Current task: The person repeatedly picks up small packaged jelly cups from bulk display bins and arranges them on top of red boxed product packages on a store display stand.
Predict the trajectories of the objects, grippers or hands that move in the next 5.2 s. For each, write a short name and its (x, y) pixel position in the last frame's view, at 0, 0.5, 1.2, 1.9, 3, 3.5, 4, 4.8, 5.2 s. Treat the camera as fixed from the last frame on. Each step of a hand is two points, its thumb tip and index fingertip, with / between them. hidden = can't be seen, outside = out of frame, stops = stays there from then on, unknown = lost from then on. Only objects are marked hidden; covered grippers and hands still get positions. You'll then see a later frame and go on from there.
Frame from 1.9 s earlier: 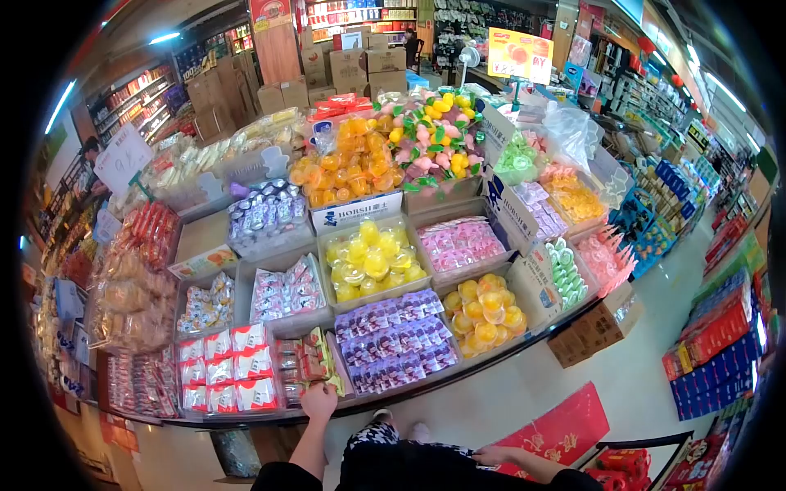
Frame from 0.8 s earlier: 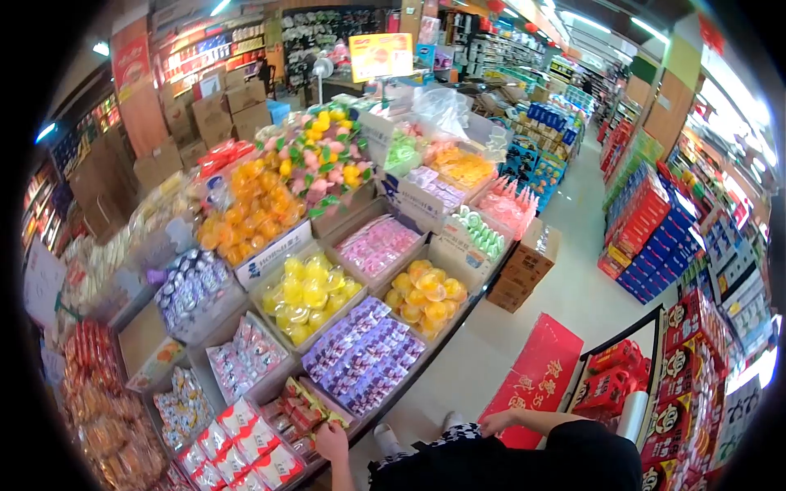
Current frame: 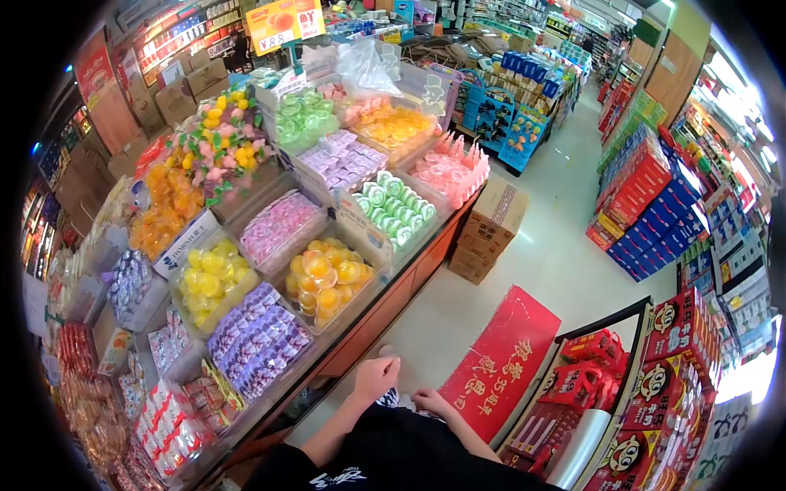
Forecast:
small lilac jelly cup: hidden hidden hidden hidden (357, 157) (410, 172) (479, 194) (626, 264) (651, 306)
left hand: (399, 361)/(394, 368) (422, 259)/(425, 258) (393, 222)/(392, 216) (332, 163)/(322, 168) (356, 158)/(352, 161) (406, 180)/(401, 170) (468, 198)/(468, 186) (621, 276)/(626, 261) (642, 313)/(652, 303)
right hand: (414, 397)/(414, 400) (456, 330)/(454, 334) (435, 233)/(434, 236) (356, 168)/(350, 171) (360, 160)/(351, 159) (415, 176)/(411, 167) (482, 199)/(482, 197) (625, 268)/(624, 266) (648, 312)/(648, 312)

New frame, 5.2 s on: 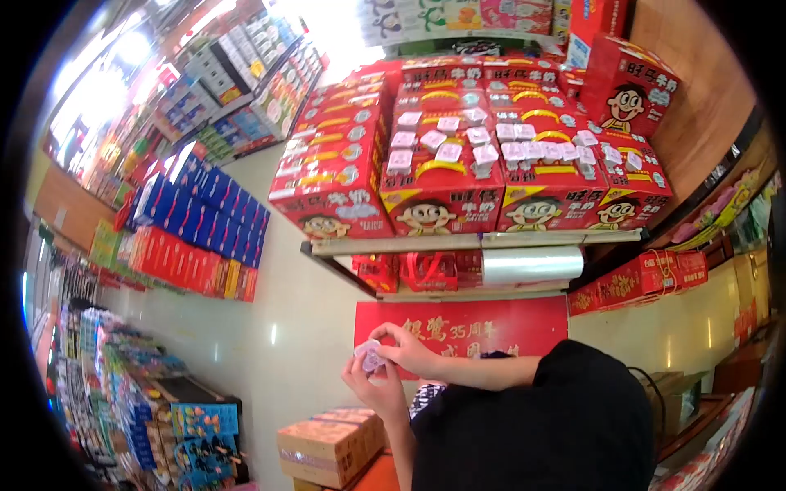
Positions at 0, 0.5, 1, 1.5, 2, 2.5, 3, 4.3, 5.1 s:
small lilac jelly cup: (370, 356) (377, 261) (438, 175) (536, 94) (516, 107) (530, 99) (533, 101) hidden hidden
left hand: (385, 360)/(363, 352) (393, 274)/(372, 257) (444, 197)/(430, 170) (535, 108)/(532, 94) (502, 114)/(501, 114) (520, 102)/(513, 99) (496, 343)/(492, 337) outside outside
right hand: (375, 348)/(371, 339) (390, 259)/(389, 246) (459, 190)/(458, 171) (544, 107)/(540, 96) (519, 94)/(517, 96) (542, 102)/(542, 98) (485, 287)/(472, 284) outside outside

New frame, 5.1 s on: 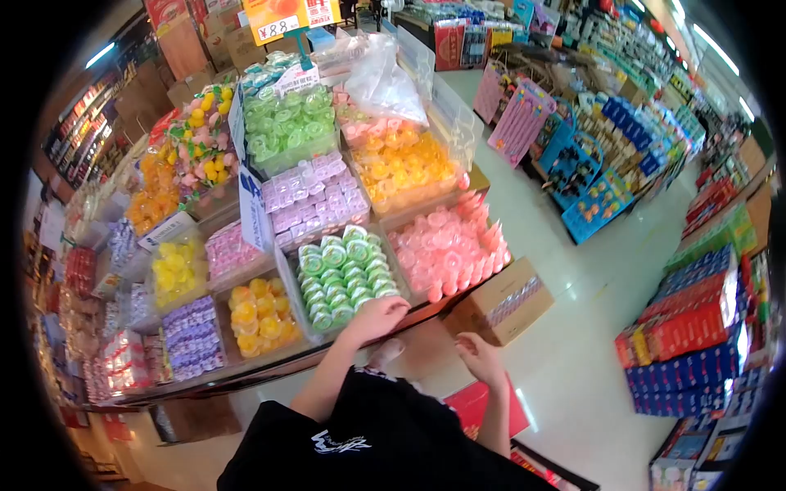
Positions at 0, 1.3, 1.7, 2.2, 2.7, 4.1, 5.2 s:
small lilac jelly cup: hidden (316, 180) (327, 190) (457, 290) (463, 489) outside hidden
left hand: (405, 310)/(407, 308) (304, 181)/(299, 173) (317, 180)/(315, 183) (444, 291)/(438, 287) outside outside unknown
right hand: (459, 348)/(462, 337) (313, 181)/(313, 170) (320, 181)/(322, 177) (447, 298)/(472, 276) outside outside unknown

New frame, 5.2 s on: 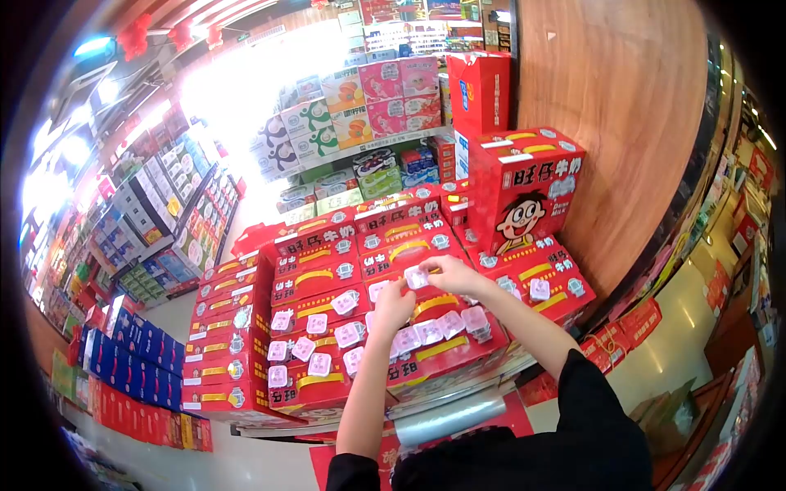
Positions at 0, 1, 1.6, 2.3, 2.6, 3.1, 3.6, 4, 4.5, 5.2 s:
left hand: (411, 293)/(413, 283) (398, 291)/(392, 288) (442, 418)/(442, 419) outside outside unknown
right hand: (429, 280)/(418, 270) (420, 281)/(423, 267) (451, 422)/(445, 420) outside outside unknown

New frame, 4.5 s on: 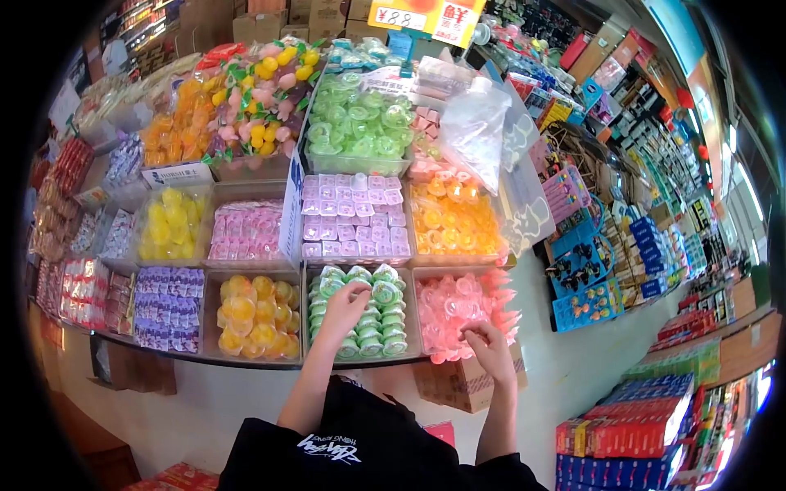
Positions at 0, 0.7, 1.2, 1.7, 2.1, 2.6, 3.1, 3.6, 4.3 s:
small lilac jelly cup: hidden (373, 212) (370, 211) (465, 296) (498, 486) outside outside hidden hidden
left hand: (368, 295)/(370, 290) (362, 224)/(357, 218) (366, 227)/(362, 219) (457, 297)/(455, 297) (489, 480)/(485, 477) outside outside unknown
right hand: (467, 334)/(464, 332) (382, 209)/(379, 207) (383, 221)/(378, 219) (475, 319)/(472, 307) outside outside outside unknown

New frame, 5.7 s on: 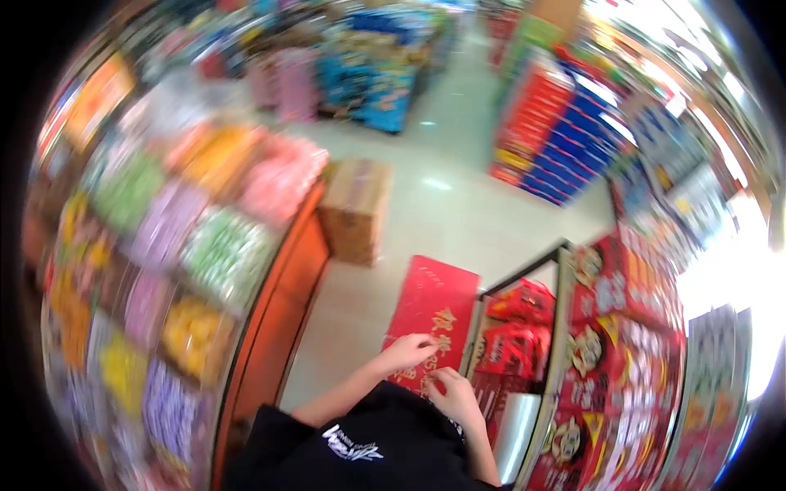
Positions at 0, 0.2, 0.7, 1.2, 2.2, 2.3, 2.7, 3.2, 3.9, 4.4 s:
small lilac jelly cup: hidden hidden hidden hidden hidden hidden hidden (161, 217) (172, 199) (264, 198)
left hand: (435, 348)/(435, 348) (385, 334)/(389, 332) (294, 300)/(299, 301) (259, 260)/(262, 261) (167, 212)/(166, 212) (162, 210)/(160, 210) (163, 217)/(159, 217) (156, 222)/(154, 223) (167, 201)/(166, 199) (256, 197)/(257, 186)
right hand: (429, 385)/(431, 374) (376, 370)/(378, 360) (296, 330)/(295, 326) (268, 276)/(267, 277) (205, 214)/(204, 218) (190, 210)/(189, 214) (171, 212)/(176, 213) (160, 215)/(164, 216) (180, 196)/(180, 196) (273, 201)/(274, 194)

